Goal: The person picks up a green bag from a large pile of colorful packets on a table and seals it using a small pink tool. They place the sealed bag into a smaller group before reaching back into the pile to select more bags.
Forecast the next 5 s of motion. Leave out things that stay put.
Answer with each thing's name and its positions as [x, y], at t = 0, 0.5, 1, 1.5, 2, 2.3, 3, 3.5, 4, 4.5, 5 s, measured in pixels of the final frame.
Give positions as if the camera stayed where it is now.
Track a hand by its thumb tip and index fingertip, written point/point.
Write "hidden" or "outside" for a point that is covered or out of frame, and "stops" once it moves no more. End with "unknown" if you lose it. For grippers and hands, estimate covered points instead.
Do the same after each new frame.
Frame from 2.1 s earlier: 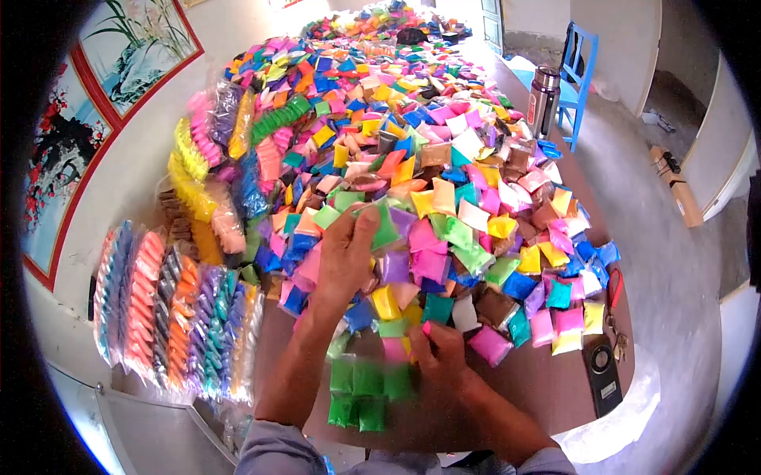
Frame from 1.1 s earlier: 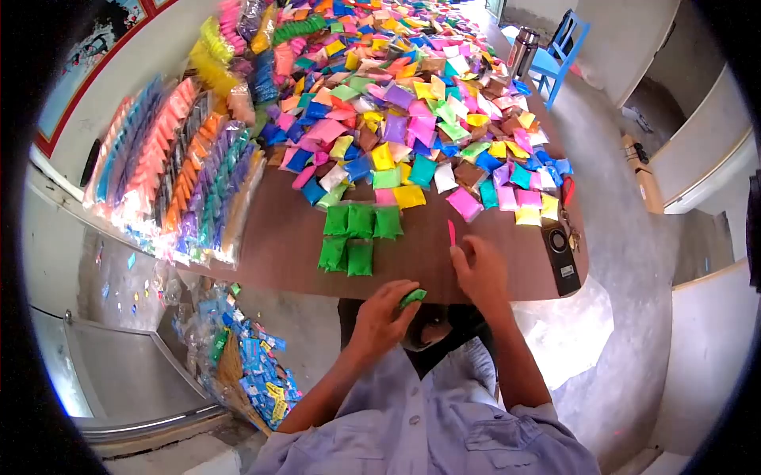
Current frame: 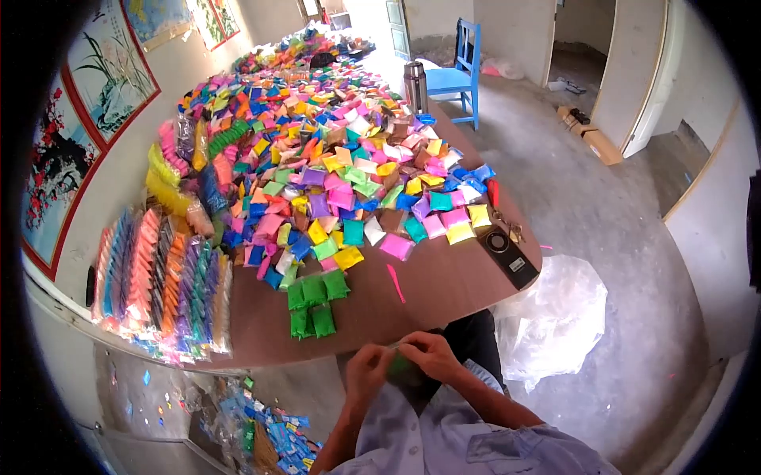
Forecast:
green clay packet: [398, 363] [402, 362] [401, 354] [399, 348] [396, 350] [397, 358] [404, 361] [398, 362] [401, 354] [402, 368] [403, 367]
left hand: [390, 354]/[389, 354] [396, 350]/[393, 361] [400, 351]/[402, 363] [402, 353]/[404, 364] [406, 359]/[400, 366] [398, 354]/[399, 363] [405, 357]/[395, 369] [388, 354]/[391, 361] [393, 356]/[399, 356] [392, 361]/[395, 368] [401, 371]/[410, 377]

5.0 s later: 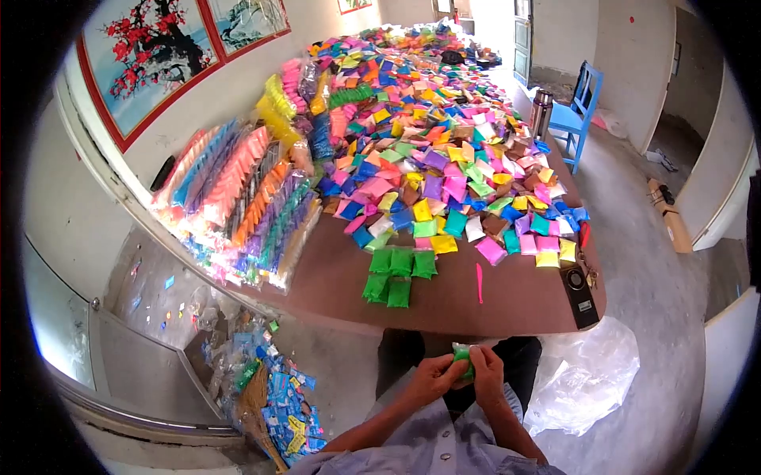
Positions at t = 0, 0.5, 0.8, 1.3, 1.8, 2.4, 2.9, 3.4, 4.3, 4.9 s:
green clay packet: [463, 360] [445, 373] [431, 379] [443, 384] [477, 379] [521, 363] [538, 358] [499, 370] [459, 374] [465, 379]
left hand: [462, 363]/[464, 372] [440, 376]/[440, 384] [425, 376]/[428, 384] [435, 370]/[439, 378] [476, 365]/[466, 372] [526, 349]/[511, 354] [542, 351]/[533, 356] [498, 375]/[492, 381] [455, 369]/[450, 375] [465, 371]/[464, 377]
right hand: [473, 349]/[465, 353] [447, 370]/[445, 366] [442, 371]/[432, 375] [448, 378]/[444, 375] [486, 367]/[481, 368] [527, 356]/[520, 356] [554, 350]/[543, 353] [508, 366]/[498, 370] [465, 370]/[459, 370] [474, 371]/[468, 371]

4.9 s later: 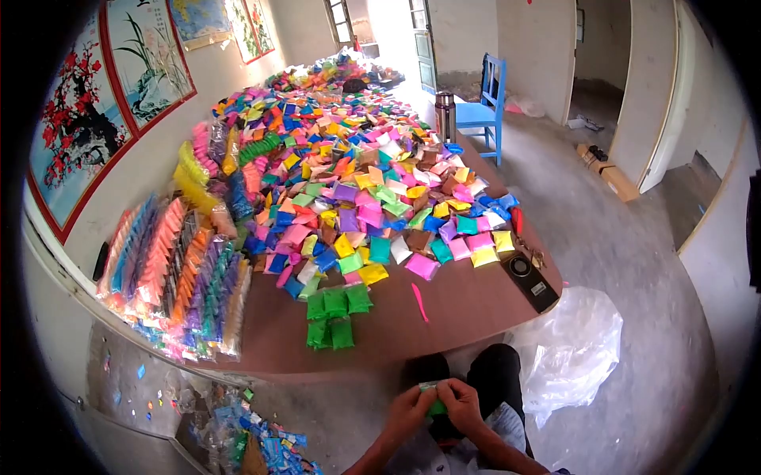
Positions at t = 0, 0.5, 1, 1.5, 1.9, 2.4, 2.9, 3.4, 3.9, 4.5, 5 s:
green clay packet: [434, 399] [439, 394] [439, 393] [442, 391] [442, 386] [443, 385] [442, 397] [440, 400] stops

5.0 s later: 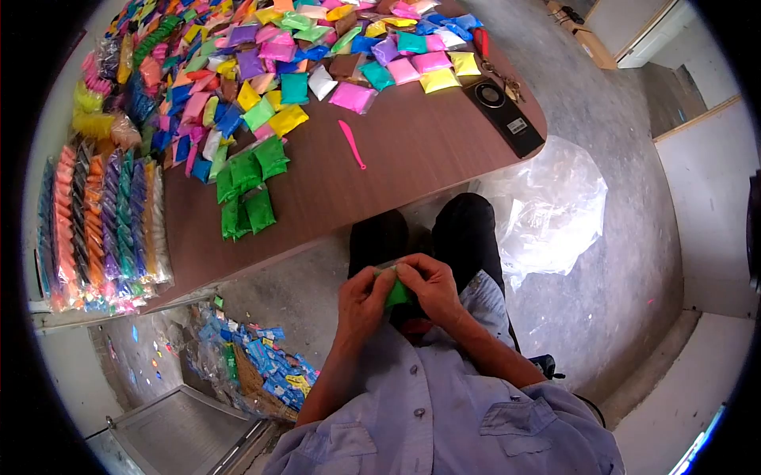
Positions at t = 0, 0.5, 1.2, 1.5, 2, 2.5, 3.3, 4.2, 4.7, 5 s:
green clay packet: [396, 286] [397, 280] [396, 275] [401, 259] [422, 162] [411, 166] [412, 165] [404, 160] stops
pink plastic tool: [352, 144] [352, 144] [352, 144] [352, 144] [352, 144] [352, 144] [352, 144] [342, 146] [330, 189] [333, 189]
left hand: [389, 274]/[389, 284] [393, 272]/[395, 279] [396, 275]/[399, 283] [376, 267]/[378, 274] [181, 234]/[183, 233] [191, 230]/[191, 231] [187, 230]/[188, 232] [190, 231]/[191, 234] [184, 236]/[187, 239] [192, 276]/[205, 277]
right hand: [400, 267]/[395, 267] [403, 265]/[397, 264] [406, 262]/[398, 262] [408, 245]/[403, 244] [423, 151]/[432, 133] [401, 187]/[402, 145] [401, 197]/[406, 145] [355, 158]/[357, 151] [347, 209]/[351, 197] [353, 229]/[349, 208]

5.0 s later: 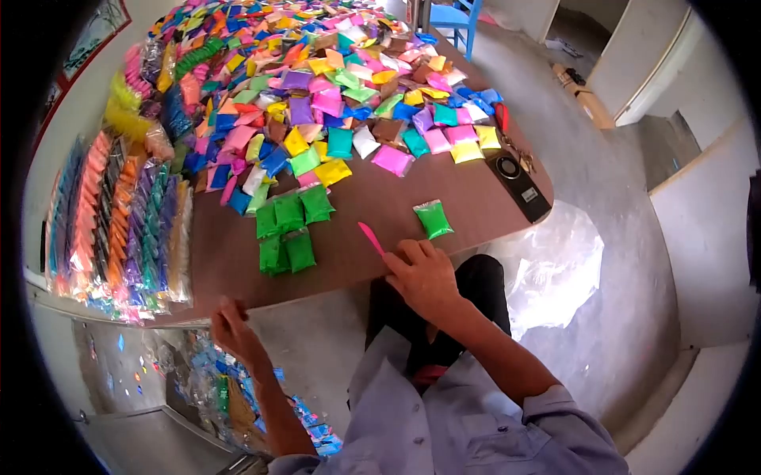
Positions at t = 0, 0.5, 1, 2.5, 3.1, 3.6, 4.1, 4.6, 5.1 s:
pink plastic tool: [373, 241] [361, 271] [406, 218] [443, 211] [403, 207] [417, 216] [413, 211] [405, 218] [416, 224]
left hand: [225, 302]/[237, 305] [374, 283]/[379, 287] [401, 236]/[401, 234] [439, 208]/[438, 204] [401, 210]/[398, 207] [411, 222]/[407, 224] [412, 215]/[406, 218] [405, 226]/[397, 229] [412, 230]/[405, 232]
right hand: [391, 278]/[390, 259] [397, 304]/[391, 290] [442, 239]/[448, 221] [442, 231]/[448, 218] [434, 240]/[450, 220] [456, 224]/[458, 217] [452, 229]/[454, 233] [452, 231]/[453, 227] [451, 235]/[446, 223]

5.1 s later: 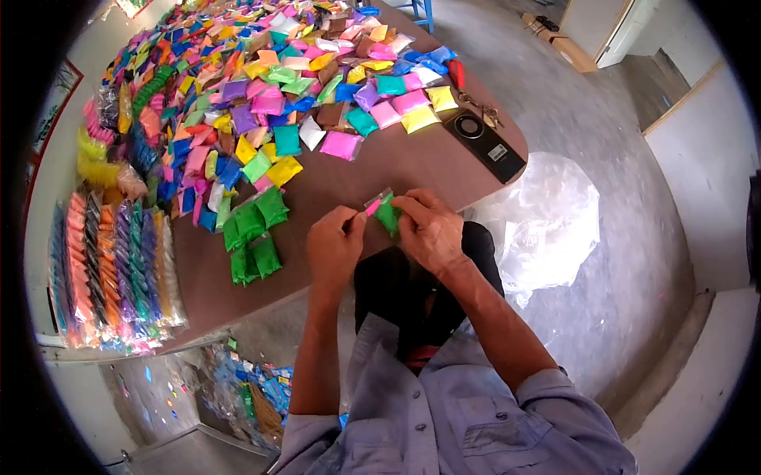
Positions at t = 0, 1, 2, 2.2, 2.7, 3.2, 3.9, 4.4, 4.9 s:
pink plastic tool: [372, 208] [389, 193] [363, 204] [376, 213] [380, 219] [351, 210] [350, 209] [352, 209] [371, 210]
left hand: [363, 216]/[357, 219] [379, 194]/[371, 198] [359, 213]/[351, 217] [367, 223]/[361, 227] [371, 229]/[365, 234] [345, 223]/[342, 227] [345, 223]/[342, 225] [345, 222]/[343, 225] [362, 220]/[356, 223]
right hand: [407, 214]/[398, 202] [407, 217]/[402, 208] [406, 216]/[402, 208] [406, 216]/[402, 208] [406, 216]/[402, 209] [405, 215]/[400, 202] [376, 253]/[381, 211] [382, 249]/[381, 211] [394, 244]/[386, 223]

